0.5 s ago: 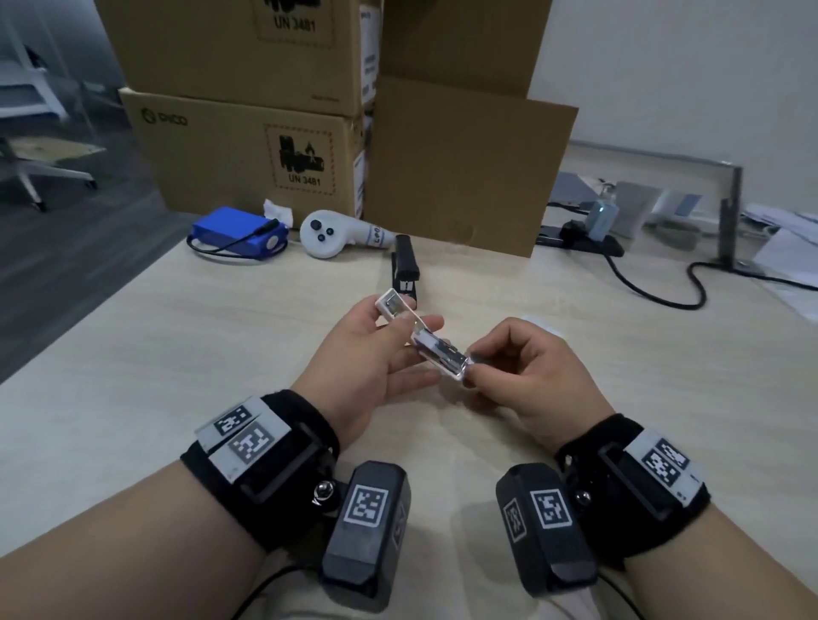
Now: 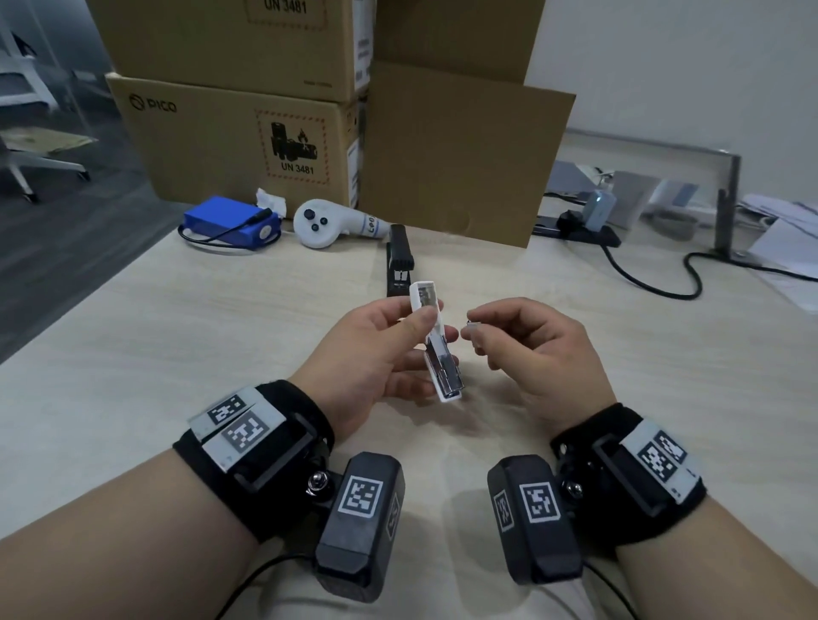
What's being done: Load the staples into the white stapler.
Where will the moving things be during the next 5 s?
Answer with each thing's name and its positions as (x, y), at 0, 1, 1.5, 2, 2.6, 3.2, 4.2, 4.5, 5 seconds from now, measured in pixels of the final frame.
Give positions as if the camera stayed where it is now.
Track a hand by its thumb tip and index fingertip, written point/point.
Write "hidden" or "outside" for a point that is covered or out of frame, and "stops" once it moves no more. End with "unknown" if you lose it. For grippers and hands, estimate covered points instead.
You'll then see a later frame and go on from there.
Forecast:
white stapler: (436, 341) (446, 360) (446, 362) (442, 353) (431, 337) (434, 328) (441, 346) (446, 326) (419, 264)
strip of staples: (472, 327) (452, 343) (449, 346) (445, 361) hidden hidden hidden hidden hidden
left hand: (433, 308)/(446, 307) (445, 327)/(469, 345) (447, 328)/(470, 348) (438, 319)/(457, 334) (423, 301)/(441, 306) (426, 306)/(435, 301) (441, 318)/(438, 314) (420, 297)/(424, 295) (397, 292)/(404, 286)
right hand: (475, 332)/(470, 317) (458, 349)/(458, 347) (455, 352)/(455, 355) (444, 364)/(442, 357) (447, 357)/(445, 340) (438, 363)/(453, 310) (440, 359)/(436, 339) (463, 324)/(469, 353) (426, 260)/(435, 288)

